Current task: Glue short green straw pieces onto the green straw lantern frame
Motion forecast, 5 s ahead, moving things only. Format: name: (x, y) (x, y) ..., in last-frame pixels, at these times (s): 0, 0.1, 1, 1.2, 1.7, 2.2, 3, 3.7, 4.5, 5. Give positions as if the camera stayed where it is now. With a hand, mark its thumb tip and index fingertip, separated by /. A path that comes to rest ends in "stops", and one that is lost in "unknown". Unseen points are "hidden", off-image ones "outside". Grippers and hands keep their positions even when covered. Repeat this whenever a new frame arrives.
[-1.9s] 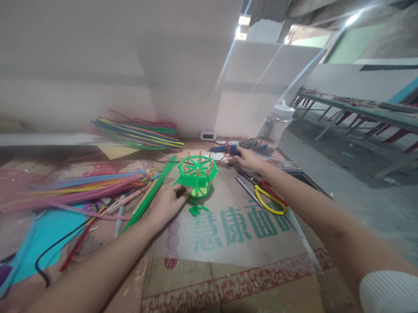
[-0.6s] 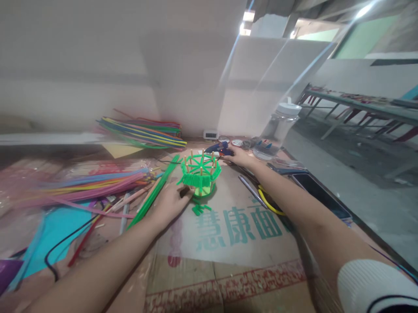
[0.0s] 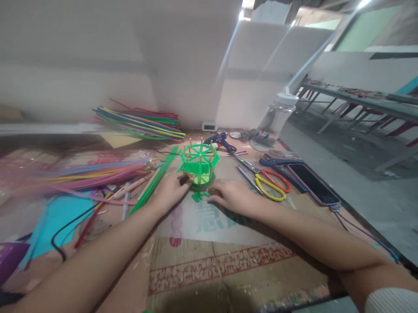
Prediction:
short green straw piece: (206, 195) (206, 195) (218, 168) (214, 169) (211, 169) (208, 169) (209, 168) (209, 168) hidden hidden
right hand: (207, 201)/(207, 196) (207, 199)/(207, 197) (218, 170)/(219, 175) (212, 169)/(214, 175) (211, 168)/(214, 176) (208, 168)/(212, 179) (214, 172)/(210, 166) (215, 171)/(209, 166) (204, 201)/(211, 204) (206, 195)/(211, 197)

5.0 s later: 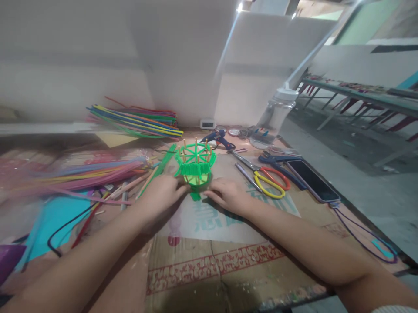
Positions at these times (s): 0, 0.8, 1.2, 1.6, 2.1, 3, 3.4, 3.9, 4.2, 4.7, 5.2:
blue hot glue gun: (217, 136) (217, 136) (217, 136) (217, 136) (217, 136) (217, 136) (217, 136) (217, 139) (233, 131) (248, 164) (242, 169)
right hand: (204, 193)/(209, 194) (206, 191)/(205, 192) (207, 190)/(206, 191) (209, 184)/(210, 187) (206, 188)/(207, 189) (251, 139)/(255, 138) (237, 142)/(236, 132) (219, 147)/(219, 139) (229, 140)/(231, 139) (236, 171)/(239, 171) (233, 176)/(235, 178)

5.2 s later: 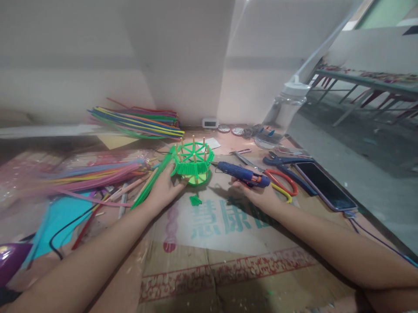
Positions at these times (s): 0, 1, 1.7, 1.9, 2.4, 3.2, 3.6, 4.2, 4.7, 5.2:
blue hot glue gun: (242, 175) (239, 175) (239, 175) (239, 176) (240, 176) (240, 174) (240, 177) (236, 131) (223, 136) (221, 137)
right hand: (231, 182)/(234, 183) (228, 184)/(238, 183) (228, 185)/(238, 185) (228, 186)/(237, 184) (229, 187)/(235, 184) (227, 183)/(236, 182) (229, 185)/(237, 185) (229, 138)/(232, 135) (221, 143)/(224, 139) (227, 163)/(229, 166)

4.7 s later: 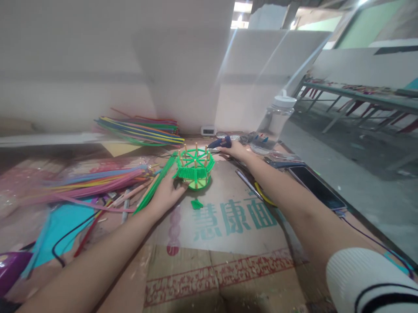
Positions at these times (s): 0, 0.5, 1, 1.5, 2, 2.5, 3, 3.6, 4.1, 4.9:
short green straw piece: hidden hidden (199, 202) (215, 172) (207, 174) stops
right hand: (219, 150)/(222, 146) (225, 168)/(228, 171) (202, 201)/(202, 203) (211, 178)/(217, 182) (205, 177)/(211, 182) (212, 174)/(216, 176) (208, 177)/(204, 172) (214, 175)/(213, 174) (209, 173)/(209, 187) (206, 172)/(209, 187)

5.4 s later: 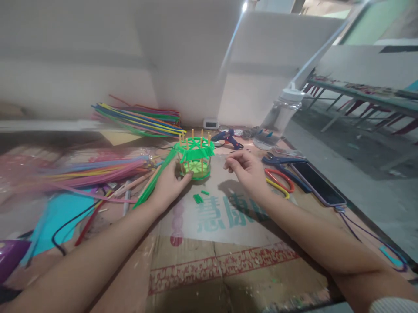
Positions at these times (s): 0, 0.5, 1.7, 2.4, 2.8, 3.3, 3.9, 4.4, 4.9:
green straw lantern frame: (195, 157) (193, 157) (195, 158) (195, 158) (194, 158) (195, 159) (193, 165) stops
blue hot glue gun: (225, 136) (225, 136) (225, 136) (225, 136) (225, 136) (225, 136) (225, 136) (235, 138) (256, 142)
left hand: (191, 172)/(186, 165) (191, 171)/(184, 169) (194, 173)/(188, 168) (192, 173)/(187, 167) (189, 173)/(183, 172) (188, 174)/(190, 168) (186, 177)/(188, 178) (188, 178)/(189, 179) unknown
right hand: (227, 159)/(228, 162) (221, 159)/(221, 160) (203, 154)/(204, 153) (218, 153)/(215, 156) (216, 157)/(214, 159) (222, 180)/(221, 183) (235, 146)/(239, 138) unknown

